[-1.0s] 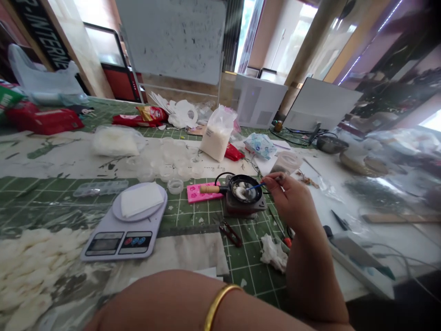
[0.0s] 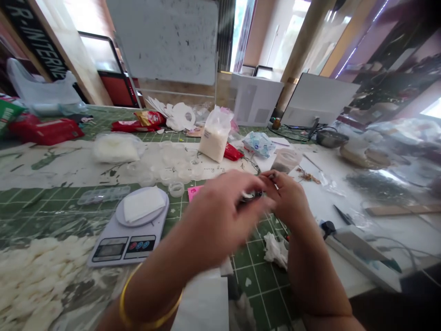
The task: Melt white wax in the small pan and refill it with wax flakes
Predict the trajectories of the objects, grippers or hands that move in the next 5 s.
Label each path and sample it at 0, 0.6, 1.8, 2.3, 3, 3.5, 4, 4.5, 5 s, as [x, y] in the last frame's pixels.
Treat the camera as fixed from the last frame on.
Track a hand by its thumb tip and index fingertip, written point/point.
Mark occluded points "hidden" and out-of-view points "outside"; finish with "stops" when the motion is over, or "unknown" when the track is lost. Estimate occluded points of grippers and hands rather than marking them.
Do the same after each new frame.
blue-handled spoon: hidden hidden [237, 184] [237, 184] [248, 191] [247, 183] [260, 183] [260, 184] [252, 184]
left hand: [255, 202]/[250, 196] [246, 191]/[249, 188] [240, 184]/[239, 188] [241, 184]/[241, 188] [251, 192]/[248, 195] [218, 187]/[212, 183] [218, 190]/[211, 200] stops
right hand: [261, 180]/[258, 182] [247, 188]/[243, 188] [318, 223]/[320, 227] [322, 226]/[322, 229] [276, 209]/[279, 191] [254, 180]/[252, 183] [271, 174]/[268, 178] [269, 176]/[266, 182] [263, 177]/[260, 181]

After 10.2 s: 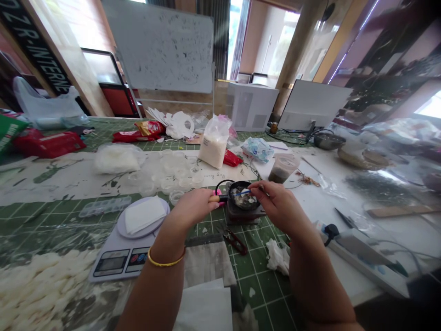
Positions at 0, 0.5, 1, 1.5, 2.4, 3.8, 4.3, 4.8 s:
blue-handled spoon: [247, 191] [259, 191] [254, 195] [258, 188] [260, 190] [259, 189] [261, 194] [252, 190]
right hand: [258, 189]/[253, 191] [263, 187]/[260, 191] [264, 188]/[259, 193] [268, 183]/[265, 186] [266, 185]/[264, 189] [266, 186]/[263, 189] [266, 187]/[263, 191] [263, 188]/[259, 191]

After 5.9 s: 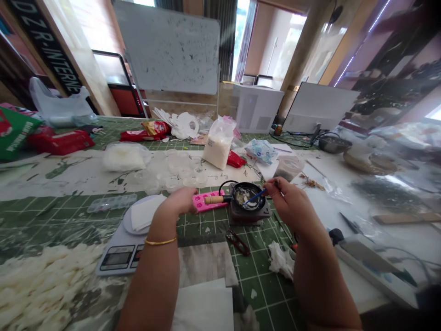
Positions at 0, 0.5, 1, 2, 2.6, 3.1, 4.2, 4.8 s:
pink silicone mold: [209, 200] [214, 200] [207, 211] stops
left hand: [197, 212]/[198, 197] [213, 206]/[209, 199] [197, 219]/[203, 205] [222, 200]/[211, 209] [214, 223]/[216, 220] [238, 227]/[235, 228] [225, 202]/[215, 207] [226, 201]/[216, 208]

